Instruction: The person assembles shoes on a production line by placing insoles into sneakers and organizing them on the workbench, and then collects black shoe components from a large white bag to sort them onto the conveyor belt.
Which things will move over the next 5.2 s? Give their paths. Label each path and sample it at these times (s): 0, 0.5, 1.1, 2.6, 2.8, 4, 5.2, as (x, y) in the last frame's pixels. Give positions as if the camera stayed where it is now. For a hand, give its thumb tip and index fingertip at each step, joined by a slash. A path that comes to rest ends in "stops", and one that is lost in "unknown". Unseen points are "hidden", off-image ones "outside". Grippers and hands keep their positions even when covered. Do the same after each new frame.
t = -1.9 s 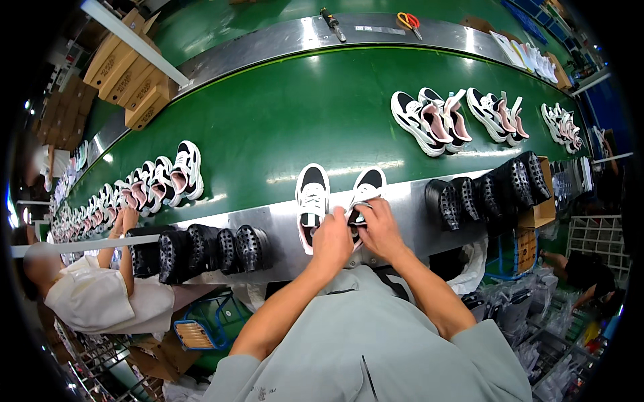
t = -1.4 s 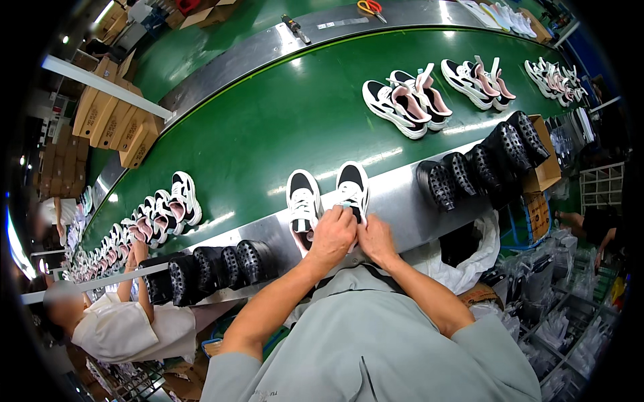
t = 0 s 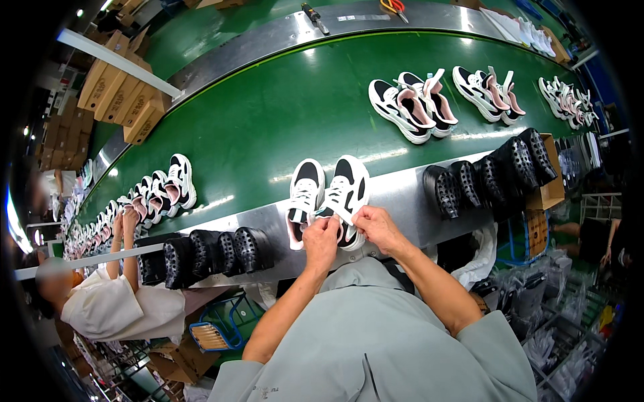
white and black sneaker: (304, 199) (304, 199) (309, 199) (198, 182) stops
white and black sneaker: (345, 199) (341, 201) (342, 193) (221, 166) stops
white and black sneaker: (399, 112) (399, 112) (399, 112) (318, 206) (313, 218) (312, 215) (311, 205)
white and black sneaker: (428, 104) (428, 104) (428, 104) (348, 181) (341, 196) (349, 193) (366, 192)
black perforated shoe insert: (441, 192) (441, 192) (441, 192) (441, 192) (441, 192) (369, 221) hidden
left hand: (335, 217)/(337, 224) (324, 239)/(323, 231) (337, 248)/(340, 232) (330, 197)/(319, 164) (325, 200)/(306, 165) (341, 193)/(345, 188) (344, 243)/(328, 227)
right hand: (353, 219)/(355, 225) (360, 222)/(368, 218) (350, 217)/(351, 209) (342, 218)/(355, 203) (429, 214)/(445, 206) (382, 224)/(397, 230) (373, 205)/(384, 200)

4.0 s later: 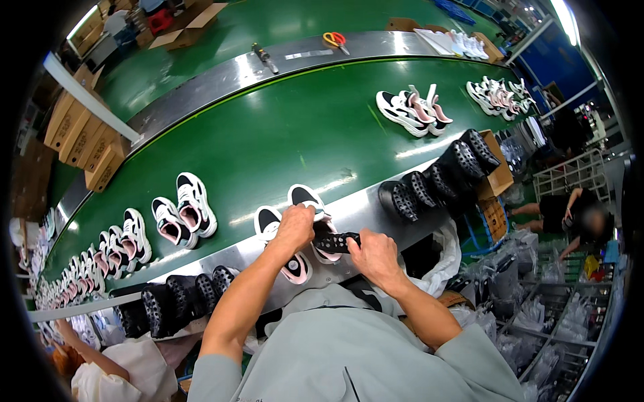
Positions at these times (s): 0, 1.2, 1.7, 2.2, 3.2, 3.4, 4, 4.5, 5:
white and black sneaker: (281, 246) (279, 237) (297, 230) (297, 230) (299, 218) (295, 226) (290, 221) (297, 222) (301, 224)
white and black sneaker: (314, 219) (329, 216) stops
black perforated shoe insert: (184, 298) (184, 298) (184, 298) (173, 292) (320, 252) (318, 238) hidden hidden hidden
left hand: (306, 221)/(308, 217) (316, 267)/(299, 255) (263, 278)/(251, 272) (193, 307)/(174, 308) (299, 219)/(283, 204) (308, 229)/(308, 222) (298, 232)/(295, 226) (298, 247)/(282, 221) (289, 248)/(281, 237)
right hand: (350, 242)/(364, 245) (336, 228)/(346, 222) (360, 245)/(374, 241) (307, 272)/(319, 270) (330, 266)/(347, 256) (319, 249)/(331, 237) (309, 247)/(312, 233) (307, 242)/(318, 224) (302, 249)/(290, 244)

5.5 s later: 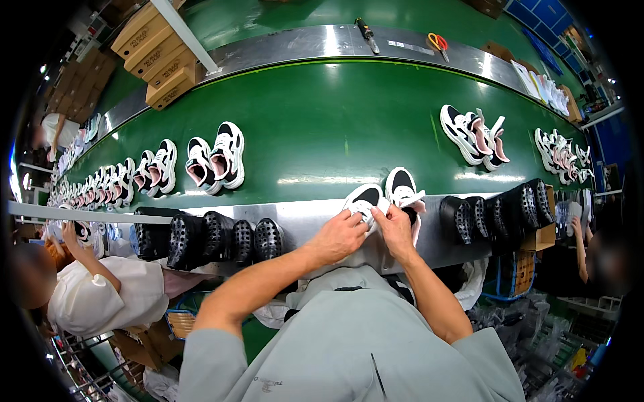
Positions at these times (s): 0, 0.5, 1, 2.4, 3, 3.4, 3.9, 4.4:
white and black sneaker: (360, 208) (348, 228) (352, 210) (347, 205) (340, 204) stops
white and black sneaker: (404, 201) (404, 201) (404, 201) (399, 211) (396, 211) (401, 211) (392, 210) (387, 211)
left hand: (356, 240)/(356, 234) (331, 256)/(325, 235) (320, 228)/(324, 196) (346, 236)/(332, 235) (374, 213)/(367, 212) (375, 215)/(371, 215) (381, 235)/(385, 231) (375, 244)/(371, 240)
right hand: (372, 208)/(377, 219) (367, 217)/(371, 227) (366, 225)/(369, 225) (400, 237)/(410, 229) (392, 229)/(386, 220) (387, 234)/(387, 218) (380, 238)/(383, 241) (375, 239)/(380, 244)

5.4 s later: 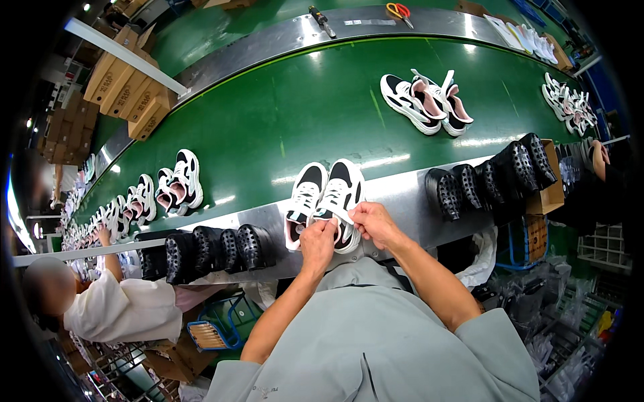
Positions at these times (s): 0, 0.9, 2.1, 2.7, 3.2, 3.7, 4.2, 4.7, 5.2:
white and black sneaker: (306, 201) (306, 201) (311, 194) (313, 191) (303, 196) (220, 163) (212, 172) stops
white and black sneaker: (342, 203) (347, 199) (345, 181) (351, 197) (337, 196) (247, 157) (234, 158) stops
white and black sneaker: (411, 105) (411, 105) (411, 105) (411, 105) (411, 105) (411, 105) (393, 112) (371, 132) (341, 196)
white and black sneaker: (446, 105) (446, 105) (446, 105) (446, 105) (446, 105) (446, 105) (422, 106) (408, 133) (373, 184)
left hand: (334, 221)/(332, 229) (338, 222)/(336, 216) (342, 237)/(340, 226) (333, 255)/(336, 243) (323, 243)/(328, 229) (244, 187)/(240, 172) (298, 240)/(297, 230) (356, 293)/(370, 272) outside
right hand: (348, 213)/(352, 220) (352, 228)/(364, 224) (321, 215)/(313, 195) (368, 215)/(363, 217) (351, 274)/(342, 237) outside (418, 117)/(434, 107) (393, 127)/(402, 123) (357, 203)/(364, 193)

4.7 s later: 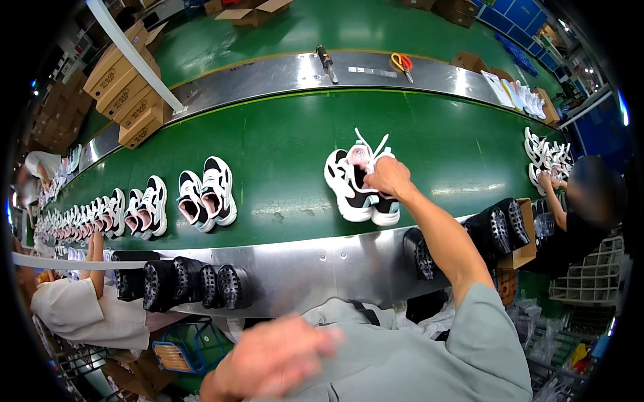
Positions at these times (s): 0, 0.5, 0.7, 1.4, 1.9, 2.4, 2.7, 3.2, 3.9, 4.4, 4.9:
white and black sneaker: (347, 185) (310, 247) (295, 246) (293, 243) (293, 243) (293, 243) (293, 243) (290, 237) (314, 245) stops
white and black sneaker: (383, 189) (343, 239) (328, 240) (331, 248) (331, 248) (339, 236) (345, 243) stops
black perforated shoe insert: (468, 247) (468, 247) (468, 247) (471, 246) (362, 330) (351, 257) hidden hidden hidden hidden hidden
black perforated shoe insert: (188, 279) (188, 279) (188, 279) (188, 279) (188, 279) (188, 279) (188, 279) (188, 279) (179, 278) (234, 278) (308, 297)
left hand: (311, 357)/(326, 341) outside outside (388, 353)/(416, 346) (351, 330)/(369, 299) (345, 249)/(342, 247) (343, 258)/(337, 222) (325, 281)/(311, 258) (192, 291)/(175, 290) (247, 304)/(223, 289) (303, 265)/(305, 261)
right hand: (370, 182)/(379, 178) (325, 254)/(333, 245) (313, 261)/(327, 258) (465, 261)/(480, 259) (364, 337)/(378, 323) (347, 266)/(360, 266) (361, 267)/(373, 251) (354, 252)/(363, 249) (353, 280)/(361, 278) (275, 278)/(275, 272) (310, 311)/(336, 289)

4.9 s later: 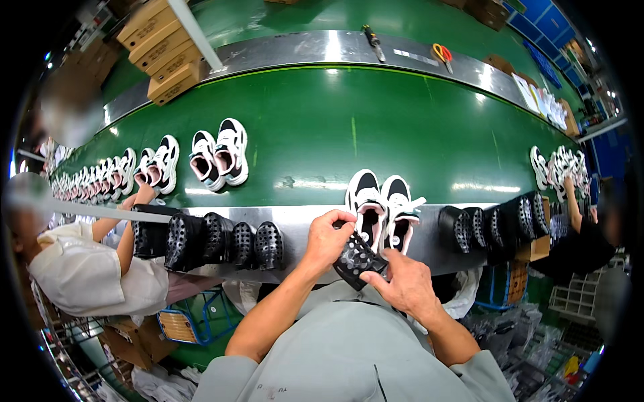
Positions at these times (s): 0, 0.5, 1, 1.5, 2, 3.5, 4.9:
white and black sneaker: (366, 207) (354, 217) (347, 210) (351, 213) (353, 214) (354, 220) (328, 217)
black perforated shoe insert: (359, 261) (365, 233) hidden hidden hidden hidden hidden
left hand: (355, 228)/(356, 225) (358, 218)/(352, 216) (352, 215)/(351, 214) (335, 241)/(335, 215) (331, 233)/(329, 217) (312, 244)/(321, 208) (326, 245)/(317, 235)
right hand: (364, 275)/(387, 254) (371, 247)/(382, 245) (349, 232)/(352, 228) (352, 233)/(370, 227) (342, 229)/(337, 216) (361, 243)/(361, 240) (340, 244)/(343, 236)

